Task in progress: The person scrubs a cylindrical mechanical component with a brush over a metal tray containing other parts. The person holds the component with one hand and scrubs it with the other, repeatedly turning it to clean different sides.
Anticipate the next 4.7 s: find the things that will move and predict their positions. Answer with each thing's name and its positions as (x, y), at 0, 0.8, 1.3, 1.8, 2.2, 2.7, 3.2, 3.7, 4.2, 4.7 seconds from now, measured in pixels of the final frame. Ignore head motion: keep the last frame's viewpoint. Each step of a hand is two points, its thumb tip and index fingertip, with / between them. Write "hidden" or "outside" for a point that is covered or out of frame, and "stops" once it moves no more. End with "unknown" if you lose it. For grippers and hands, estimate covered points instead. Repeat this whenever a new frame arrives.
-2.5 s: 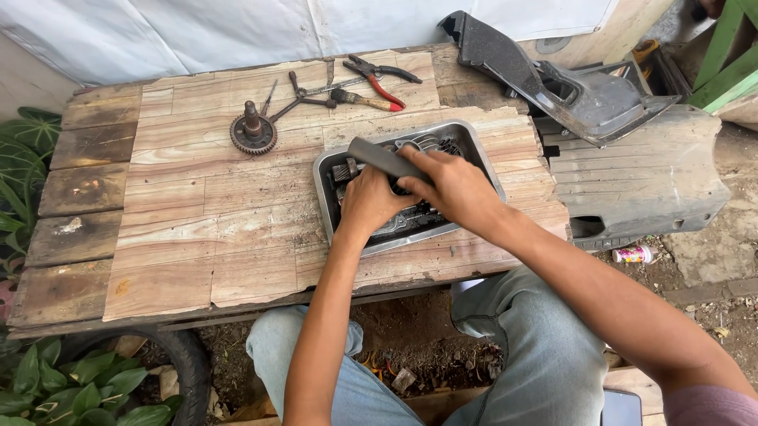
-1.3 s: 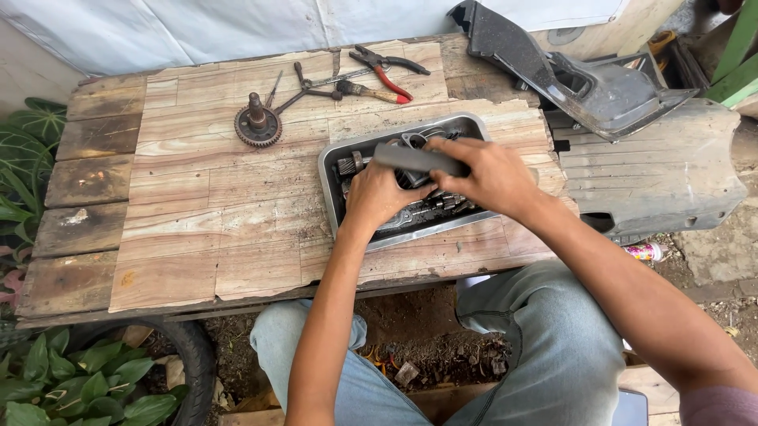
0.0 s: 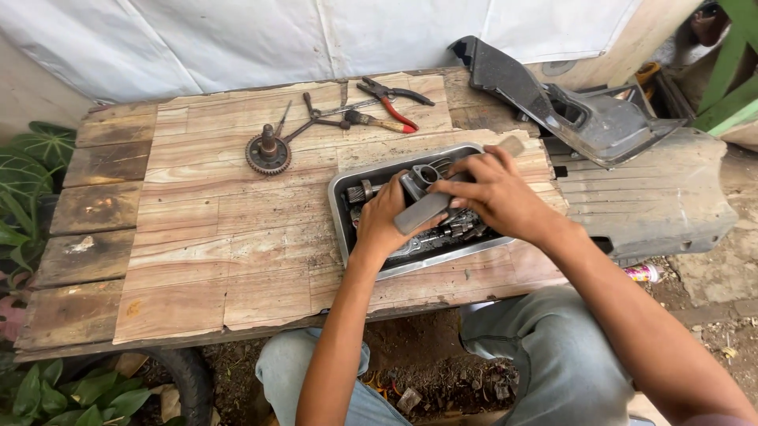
flat grey abrasive file: (456, 187) (464, 179) (455, 188) (461, 203) (467, 189) (466, 181) (451, 192) (461, 191) (457, 196) (450, 197)
right hand: (451, 206)/(433, 186) (456, 195)/(442, 174) (443, 206)/(427, 184) (457, 220)/(435, 201) (460, 208)/(442, 190) (460, 195)/(441, 165) (446, 209)/(432, 191) (455, 205)/(439, 184) (443, 207)/(435, 186) (436, 208)/(433, 184)

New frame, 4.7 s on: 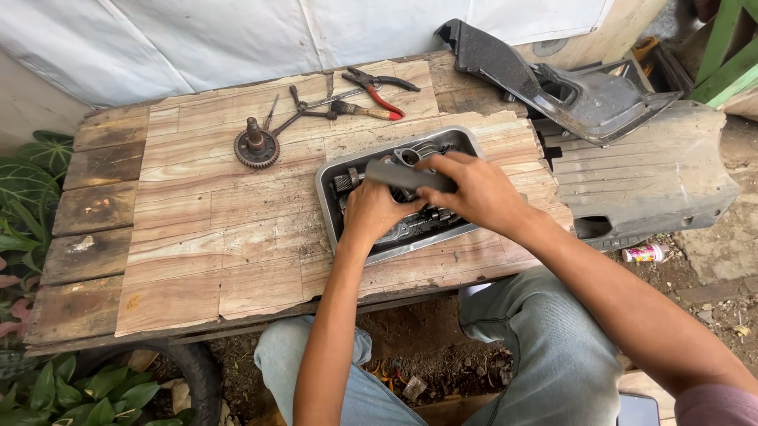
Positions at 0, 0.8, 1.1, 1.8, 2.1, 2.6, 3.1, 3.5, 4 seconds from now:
flat grey abrasive file: (436, 182) (436, 185) (437, 183) (443, 166) (436, 182) (438, 179) (435, 183) (442, 179) (437, 184)
right hand: (422, 194)/(419, 170) (422, 198)/(418, 174) (424, 195)/(422, 170) (431, 178)/(432, 153) (424, 195)/(422, 169) (426, 190)/(423, 167) (421, 196)/(418, 173) (426, 194)/(425, 168) (425, 199)/(421, 173)

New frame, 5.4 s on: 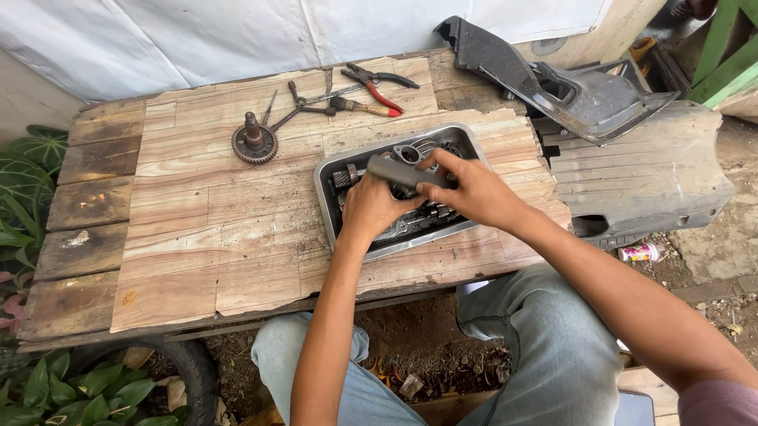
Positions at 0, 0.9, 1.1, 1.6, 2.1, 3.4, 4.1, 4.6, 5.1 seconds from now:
flat grey abrasive file: (435, 182) (437, 179) (432, 186) (431, 187) (435, 179) (447, 167) (430, 167) (437, 162) (439, 164)
right hand: (421, 193)/(418, 169) (424, 191)/(422, 168) (420, 198)/(418, 176) (419, 201)/(418, 176) (423, 190)/(420, 166) (435, 179)/(424, 156) (424, 187)/(408, 166) (432, 178)/(414, 157) (439, 174)/(424, 154)

